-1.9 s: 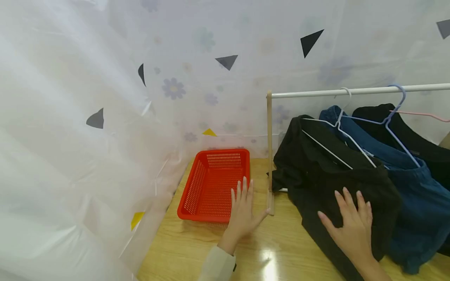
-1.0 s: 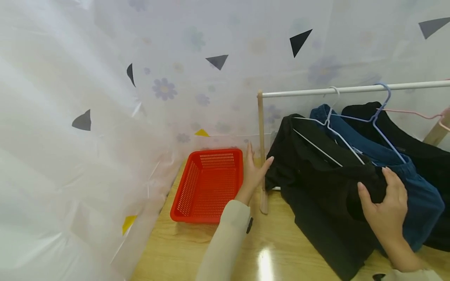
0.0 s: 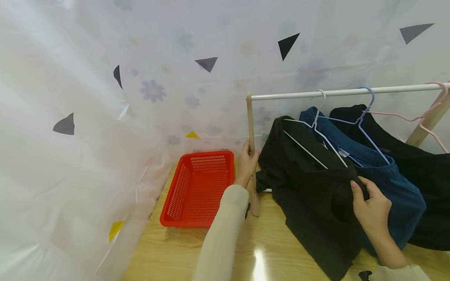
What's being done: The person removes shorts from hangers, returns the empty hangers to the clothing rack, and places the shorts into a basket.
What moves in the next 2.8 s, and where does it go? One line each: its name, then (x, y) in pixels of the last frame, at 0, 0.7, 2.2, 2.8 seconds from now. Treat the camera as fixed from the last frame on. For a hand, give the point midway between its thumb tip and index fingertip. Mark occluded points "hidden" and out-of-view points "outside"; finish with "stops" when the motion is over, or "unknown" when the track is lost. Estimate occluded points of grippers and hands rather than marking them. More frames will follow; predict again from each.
dark olive-black shorts: (314, 193) (312, 194) (325, 211) (334, 218)
white wire hanger: (314, 137) (312, 139) (315, 161) (320, 169)
left hand: (258, 144) (256, 143) (256, 145) (253, 156)
right hand: (357, 179) (359, 176) (385, 197) (397, 206)

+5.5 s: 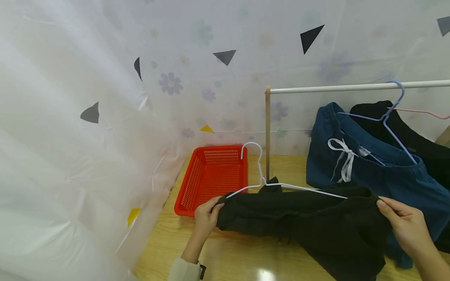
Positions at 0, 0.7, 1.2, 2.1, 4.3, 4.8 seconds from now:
dark olive-black shorts: (316, 222) (311, 223) (302, 228) (303, 231) (306, 233) (309, 235)
white wire hanger: (271, 186) (270, 176) (273, 175) (285, 181) hidden hidden
left hand: (226, 201) (231, 196) (236, 197) (240, 199) (251, 182) (270, 184)

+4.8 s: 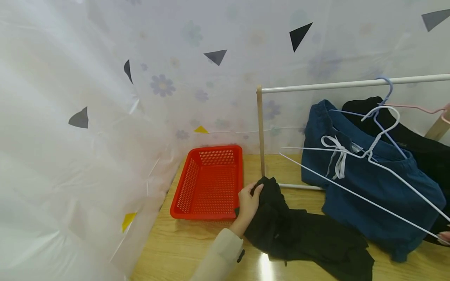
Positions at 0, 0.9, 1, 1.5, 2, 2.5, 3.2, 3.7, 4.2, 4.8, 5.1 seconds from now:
white wire hanger: hidden (354, 168) (354, 165) (351, 152) (338, 132) (322, 128) (307, 135) (302, 135) stops
left hand: (264, 183) (258, 153) (257, 150) (260, 134) (262, 133) stops

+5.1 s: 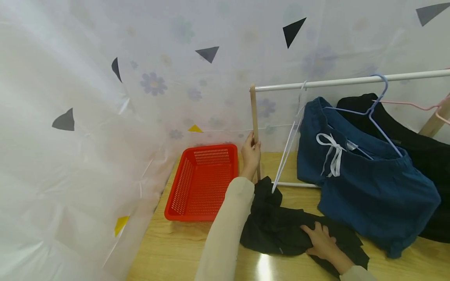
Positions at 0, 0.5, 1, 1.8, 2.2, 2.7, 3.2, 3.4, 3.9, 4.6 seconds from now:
dark olive-black shorts: (295, 230) (291, 229) (289, 228) (275, 221) (271, 221) (269, 219) (271, 212) (266, 201) (229, 166) (204, 158)
left hand: (258, 135) (255, 143) (246, 156) (185, 185) (172, 196) (173, 202) stops
right hand: (305, 240) (306, 237) (306, 238) (304, 221) (299, 215) (296, 208) (294, 194) (285, 180) (251, 138) (219, 129)

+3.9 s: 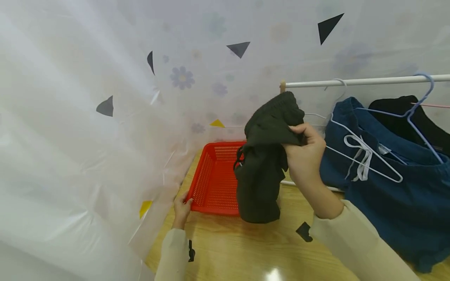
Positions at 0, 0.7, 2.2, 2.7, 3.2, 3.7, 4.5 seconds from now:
dark olive-black shorts: (266, 156) (237, 149) (235, 189) stops
left hand: (193, 194) (193, 196) (192, 196) (200, 191) (238, 169) (269, 146) (284, 134)
right hand: (284, 132) (249, 123) (259, 181) (290, 211) (325, 217) (401, 207) outside

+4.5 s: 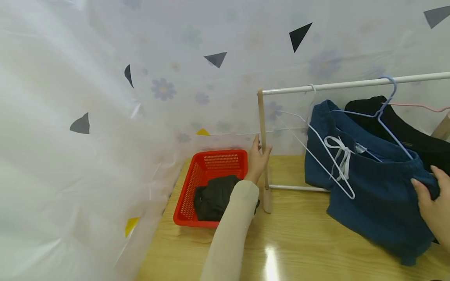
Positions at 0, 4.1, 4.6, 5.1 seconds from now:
blue shorts with white drawstring: (375, 181) (347, 254) (334, 238) (318, 234)
blue hanger: (378, 125) (316, 210) (293, 196) (274, 191)
left hand: (267, 140) (276, 214) (263, 202) (245, 200)

